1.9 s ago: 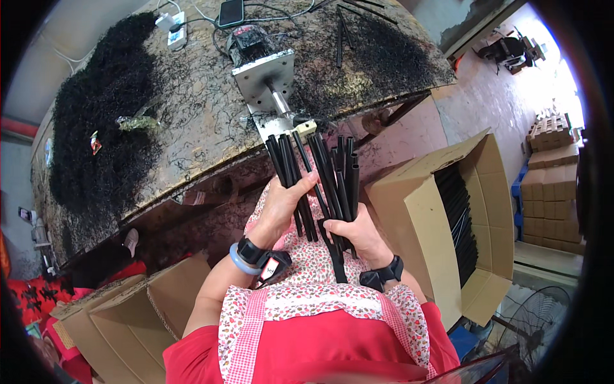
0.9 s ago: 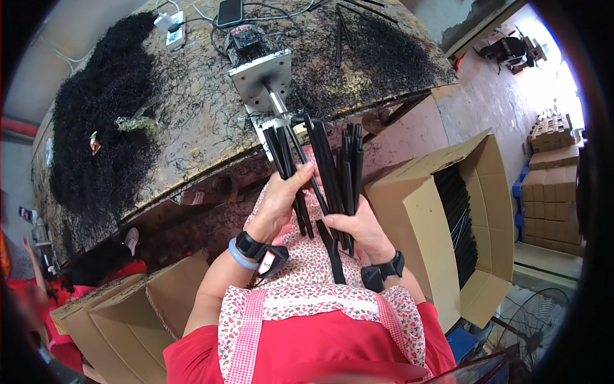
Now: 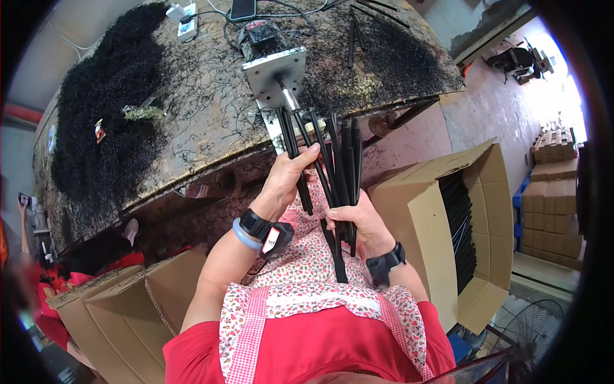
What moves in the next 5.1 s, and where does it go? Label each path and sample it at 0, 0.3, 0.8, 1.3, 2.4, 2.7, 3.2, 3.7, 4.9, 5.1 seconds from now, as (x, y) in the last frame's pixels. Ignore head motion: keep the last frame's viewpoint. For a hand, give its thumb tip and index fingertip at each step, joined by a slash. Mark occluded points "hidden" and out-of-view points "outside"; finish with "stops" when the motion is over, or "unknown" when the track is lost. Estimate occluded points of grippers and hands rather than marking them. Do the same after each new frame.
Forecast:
bundle of black tubes: (340, 178) (334, 179) (332, 181) (299, 189) (321, 192) (320, 179) (323, 222) (271, 246) (290, 214) (296, 211)
left hand: (314, 148)/(318, 156) (318, 145)/(327, 153) (308, 156)/(314, 166) (290, 153)/(305, 162) (295, 172)/(310, 180) (294, 162)/(306, 167) (181, 143)/(202, 138) (259, 318)/(281, 229) (311, 242)/(307, 210) (314, 238)/(311, 206)
right hand: (329, 215)/(325, 186) (325, 217)/(329, 193) (322, 220)/(322, 198) (291, 234)/(297, 209) (308, 242)/(309, 215) (307, 226)/(305, 207) (321, 260)/(320, 244) (272, 258)/(266, 234) (283, 240)/(280, 222) (285, 237)/(280, 216)

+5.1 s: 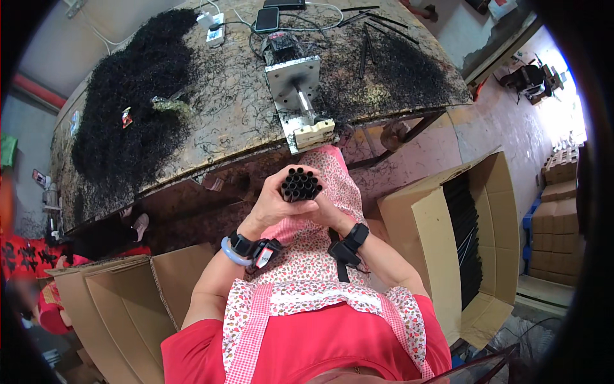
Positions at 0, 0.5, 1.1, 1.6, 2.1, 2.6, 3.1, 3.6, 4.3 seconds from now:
bundle of black tubes: (300, 186) (305, 182) (324, 196) (314, 203) (340, 218) (302, 183) (296, 175) (302, 183) (306, 158)
left hand: (315, 206)/(314, 177) (323, 196)/(321, 168) (342, 208)/(337, 190) (269, 154)/(271, 143) (347, 240)/(351, 221) (326, 186)/(322, 169) (306, 156)/(303, 144) (311, 171)/(314, 166) (320, 148)/(318, 143)
right hand: (290, 216)/(287, 196) (297, 214)/(296, 202) (311, 220)/(305, 195) (338, 238)/(329, 210) (357, 215)/(340, 186) (322, 209)/(316, 192) (329, 176)/(326, 167) (335, 140)/(324, 141) (331, 165)/(326, 159)

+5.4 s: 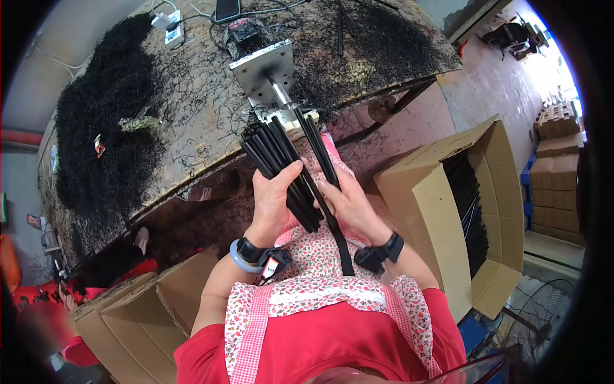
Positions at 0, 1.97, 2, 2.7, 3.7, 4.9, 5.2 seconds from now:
bundle of black tubes: (286, 177) (285, 198) (284, 196) (287, 178) (285, 190) (334, 174) (328, 163)
left hand: (301, 164)/(301, 160) (301, 196)/(298, 190) (300, 193)/(297, 187) (306, 171)/(305, 163) (304, 189)/(303, 181) (310, 196)/(312, 190) (307, 209)/(310, 205)
right hand: (318, 187)/(312, 172) (314, 198)/(314, 184) (314, 197)/(313, 183) (319, 204)/(317, 190) (321, 201)/(320, 199) (330, 210)/(330, 199) (327, 204)/(326, 194)

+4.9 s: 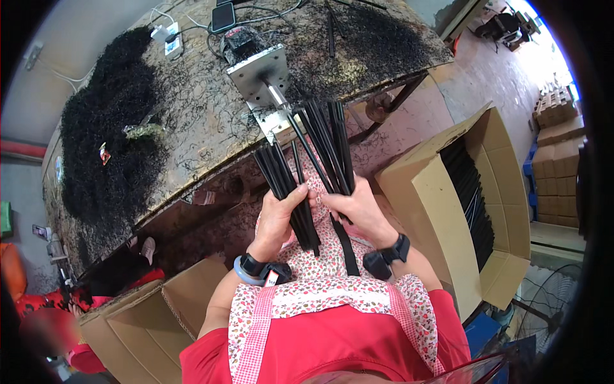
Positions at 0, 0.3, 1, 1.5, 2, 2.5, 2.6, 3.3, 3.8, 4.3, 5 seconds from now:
bundle of black tubes: (326, 163) (320, 152) (323, 163) (316, 174) (317, 163) (330, 166) (324, 159) (333, 161) (312, 163) (308, 172) (273, 177)
left hand: (304, 185)/(307, 180) (301, 198)/(305, 195) (307, 153)/(310, 158) (302, 167)/(305, 170) (294, 142)/(299, 145) (305, 157)/(309, 161) (301, 149)/(306, 153) (296, 144)/(300, 153) (291, 144)/(295, 150) (292, 143)/(301, 151) (267, 152)/(281, 161)
right hand: (324, 198)/(323, 188) (321, 193)/(320, 183) (324, 196)/(322, 186) (320, 217)/(319, 205) (317, 196)/(314, 182) (317, 205)/(314, 180) (314, 198)/(311, 171) (319, 203)/(315, 183) (310, 200)/(308, 186) (307, 216)/(307, 183) (280, 220)/(285, 188)

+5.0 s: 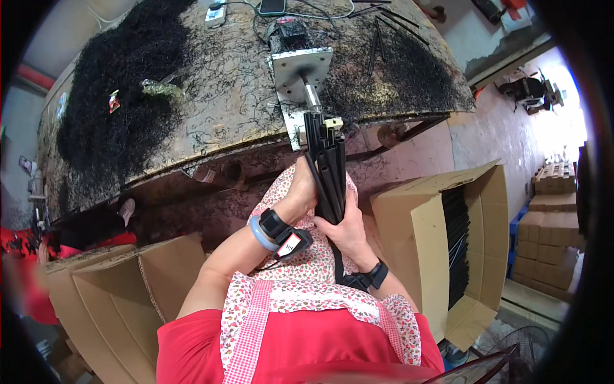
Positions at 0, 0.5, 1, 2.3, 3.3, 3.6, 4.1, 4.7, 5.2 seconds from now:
bundle of black tubes: (327, 173) (345, 170) (340, 188) (333, 182) (358, 185) (361, 170) (356, 193) (336, 201) (341, 200)
left hand: (329, 148)/(338, 160) (324, 142)/(329, 150) (329, 163)/(336, 170) (329, 153)/(336, 166) (335, 157)/(347, 164) (336, 151)/(343, 157) (381, 225)/(379, 177) (354, 220)/(351, 198) (357, 217)/(353, 198)
right hand: (322, 214)/(336, 186) (326, 209)/(329, 183) (327, 227)/(332, 191) (322, 224)/(334, 193) (341, 225)/(347, 194) (347, 210)/(349, 175) (340, 233)/(345, 197) (321, 226)/(319, 201) (333, 228)/(329, 202)

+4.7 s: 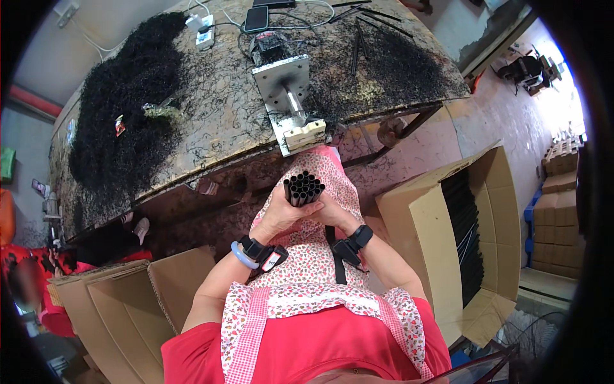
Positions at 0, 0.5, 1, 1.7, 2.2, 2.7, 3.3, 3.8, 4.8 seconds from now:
bundle of black tubes: (304, 190) (310, 189) (340, 185) (417, 199) (502, 228) hidden hidden hidden hidden
left hand: (321, 206)/(316, 185) (326, 204)/(321, 185) (345, 202)/(342, 183) (425, 202)/(421, 189) (426, 204)/(423, 194) (121, 275)/(123, 264) (123, 317)/(127, 316) (135, 295)/(137, 297) (98, 322)/(90, 321)
right hand: (296, 218)/(291, 193) (307, 218)/(299, 193) (349, 159)/(330, 165) (415, 240)/(415, 205) (493, 242)/(493, 239) (464, 215)/(457, 237) (376, 302)/(392, 287) (370, 313)/(396, 302) (425, 239)/(430, 220)

